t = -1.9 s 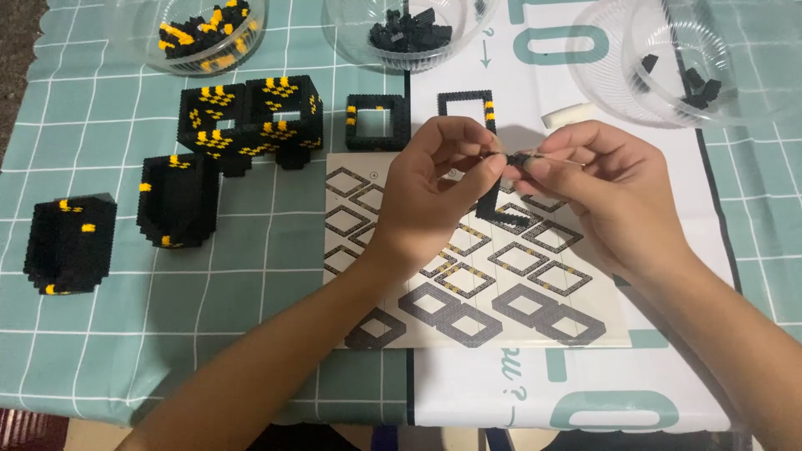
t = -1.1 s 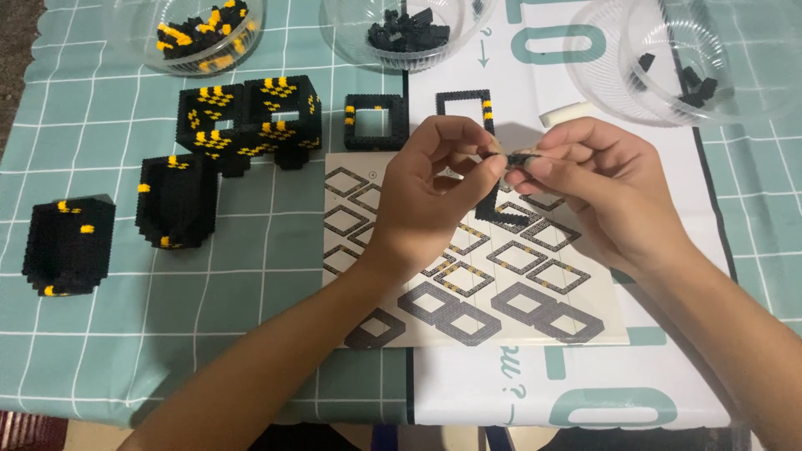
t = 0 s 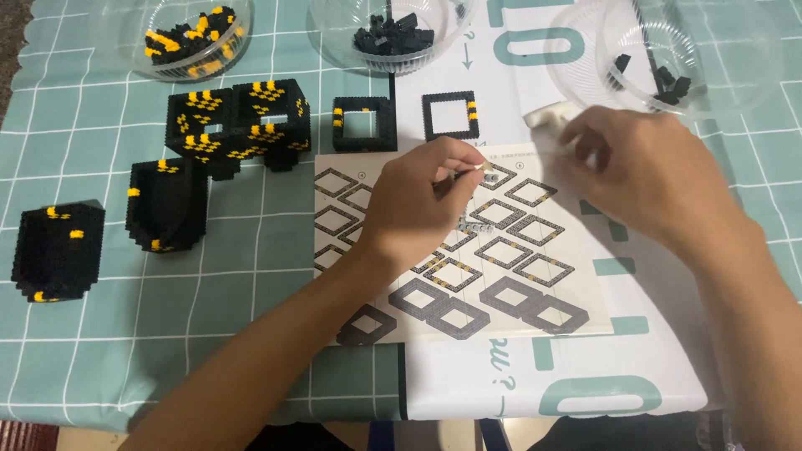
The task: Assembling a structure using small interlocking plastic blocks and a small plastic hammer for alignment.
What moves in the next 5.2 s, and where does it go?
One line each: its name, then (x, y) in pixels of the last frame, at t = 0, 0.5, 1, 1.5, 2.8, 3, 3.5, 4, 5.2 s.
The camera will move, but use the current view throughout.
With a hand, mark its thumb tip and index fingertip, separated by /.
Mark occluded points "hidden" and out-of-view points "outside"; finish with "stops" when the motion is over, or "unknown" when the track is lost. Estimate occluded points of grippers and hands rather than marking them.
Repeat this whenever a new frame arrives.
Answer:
black U-shaped block frame: (454, 185) (465, 192) (464, 182) (443, 164) (438, 159) (438, 159) (433, 162) (457, 143) (482, 153)
small white plastic hammer: (559, 128) (584, 127) (590, 97) (542, 114) (499, 119) (488, 136) (484, 145) (551, 108) (546, 129)
left hand: (474, 175)/(479, 167) (481, 205)/(452, 171) (449, 193)/(460, 158) (440, 174)/(442, 145) (438, 168)/(431, 139) (440, 168)/(433, 136) (437, 171)/(433, 139) (452, 157)/(445, 118) (483, 170)/(477, 135)
right hand: (558, 161)/(572, 157) (614, 165)/(607, 148) (615, 142)/(601, 121) (583, 155)/(557, 146) (560, 164)/(523, 129) (552, 173)/(511, 135) (542, 180)/(502, 135) (597, 136)/(576, 103) (570, 124)/(560, 112)

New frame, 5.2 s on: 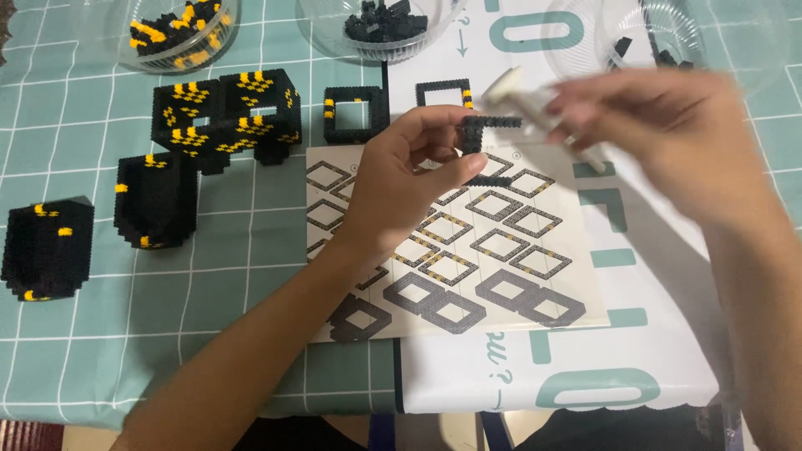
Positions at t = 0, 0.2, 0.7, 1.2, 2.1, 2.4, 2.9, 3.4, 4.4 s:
black U-shaped block frame: (475, 143) (475, 140) (462, 131) (447, 141) (444, 172) (440, 173) (441, 179) stops
small white plastic hammer: (541, 118) (510, 94) stops
short black block strip: hidden hidden hidden (670, 31) (515, 129) (501, 141) (497, 145) stops
left hand: (477, 161)/(470, 124) (476, 161)/(467, 124) (465, 149)/(459, 119) (455, 148)/(465, 120) (474, 151)/(468, 132) (468, 146)/(460, 133) (473, 152)/(461, 140) stops
right hand: (567, 112)/(555, 99) outside/(729, 5) (696, 46)/(683, 35) (696, 8)/(663, 14) (518, 146)/(511, 115) (513, 148)/(500, 128) stops

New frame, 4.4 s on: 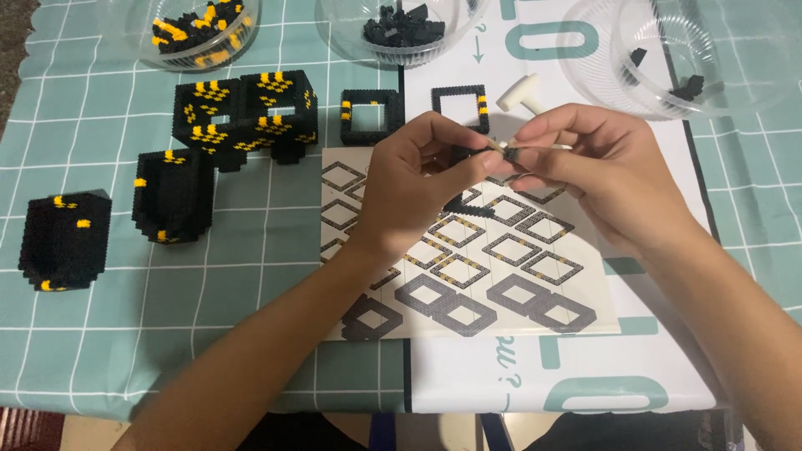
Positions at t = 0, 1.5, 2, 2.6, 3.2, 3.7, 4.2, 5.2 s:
left hand: (493, 161)/(480, 148) (488, 159)/(481, 149) (491, 163)/(482, 151) (492, 164)/(481, 150) (493, 162)/(482, 141) (498, 170)/(487, 147) (494, 168)/(483, 146) (478, 145)/(479, 131)

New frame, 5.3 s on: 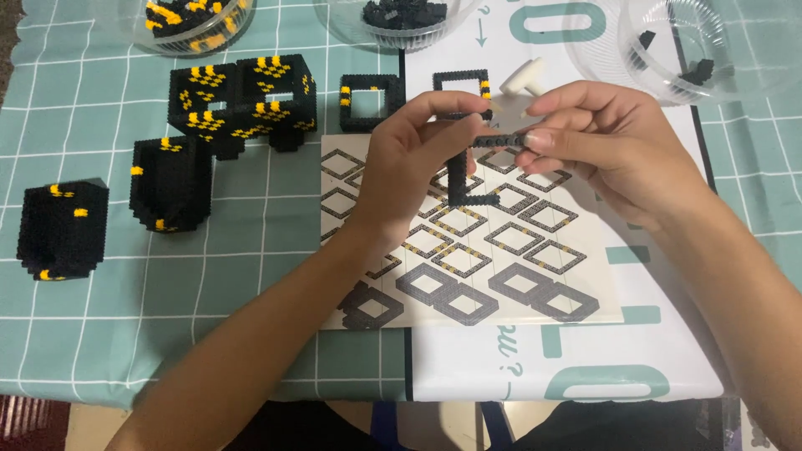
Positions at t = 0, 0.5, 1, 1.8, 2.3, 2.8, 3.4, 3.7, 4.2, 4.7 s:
black U-shaped block frame: (457, 170) (457, 172) (459, 176) (464, 172) (469, 171) (470, 171) (487, 137) (493, 135) (491, 133) (484, 125)
short black block strip: (501, 142) (501, 141) (513, 144) (515, 136) (516, 132) (518, 132) (534, 114) (539, 107) (541, 106) (542, 100)
left hand: (476, 124)/(481, 112) (477, 126)/(481, 114) (492, 143)/(487, 120) (490, 141)/(495, 109) (486, 133)/(496, 106) (487, 134)/(498, 104) (504, 182)/(507, 139) (508, 181)/(508, 139) (506, 176)/(511, 137) (500, 162)/(498, 124)
right hand: (537, 139)/(529, 115) (537, 141)/(544, 123) (533, 143)/(552, 132) (542, 138)/(557, 127) (549, 134)/(563, 120) (550, 134)/(562, 121) (565, 114)/(581, 105) (571, 105)/(587, 99) (569, 106)/(584, 98) (568, 102)/(574, 88)

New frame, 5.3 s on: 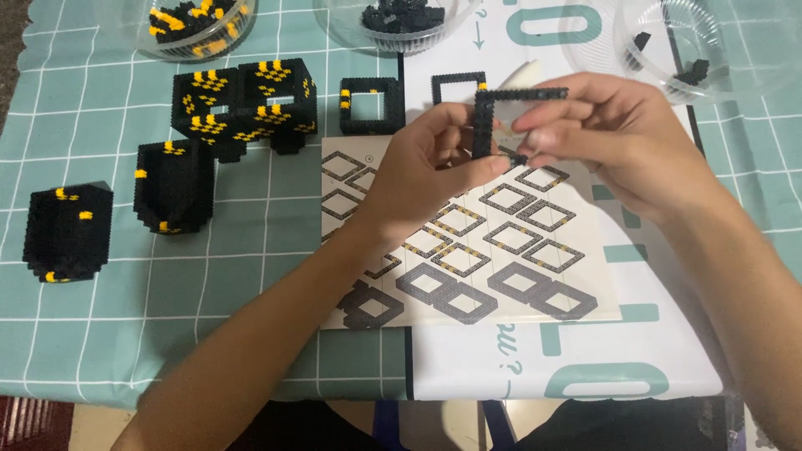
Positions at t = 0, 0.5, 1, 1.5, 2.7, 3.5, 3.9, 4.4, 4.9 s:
black U-shaped block frame: (485, 123) (473, 116) (466, 119) (447, 112) (429, 103) (445, 98) (456, 105) stops
short black block strip: (545, 94) (531, 81) (520, 84) hidden hidden hidden hidden hidden hidden
left hand: (502, 167)/(493, 136) (493, 155)/(491, 131) (497, 160)/(490, 131) (482, 146)/(478, 125) (465, 131)/(473, 113) (477, 133)/(474, 108) (485, 142)/(488, 112) stops
right hand: (532, 139)/(522, 124) (525, 155)/(513, 120) (520, 156)/(517, 123) (544, 75)/(543, 76) outside (525, 134)/(515, 128) (520, 139)/(507, 120) stops

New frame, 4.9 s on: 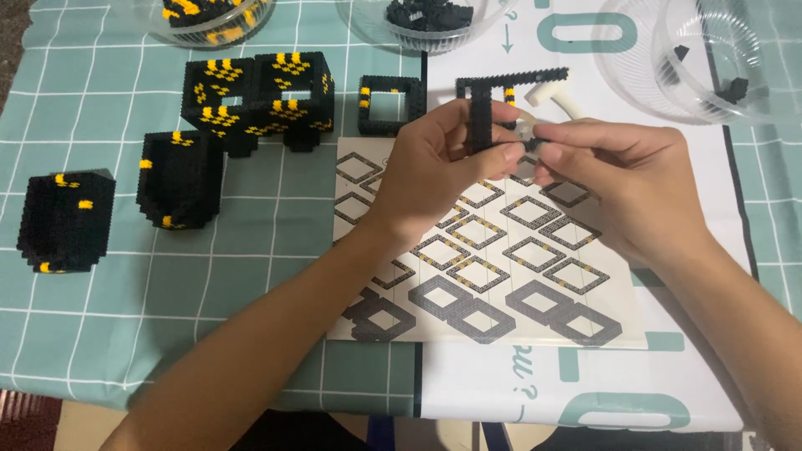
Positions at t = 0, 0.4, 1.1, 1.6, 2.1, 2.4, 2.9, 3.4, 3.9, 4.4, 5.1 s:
left hand: (515, 152)/(515, 118) (514, 154)/(515, 116) (513, 153)/(516, 118) (514, 153)/(516, 120) (519, 158)/(517, 118) (520, 160)/(517, 125) (527, 165)/(522, 124) (528, 164)/(522, 127) (523, 160)/(518, 141) (525, 160)/(523, 130) (527, 158)/(526, 119)
right hand: (546, 157)/(540, 135) (545, 158)/(539, 139) (546, 157)/(539, 138) (545, 159)/(535, 139) (549, 162)/(553, 138) (547, 162)/(561, 136) (548, 161)/(559, 134) (549, 161)/(555, 128) stops

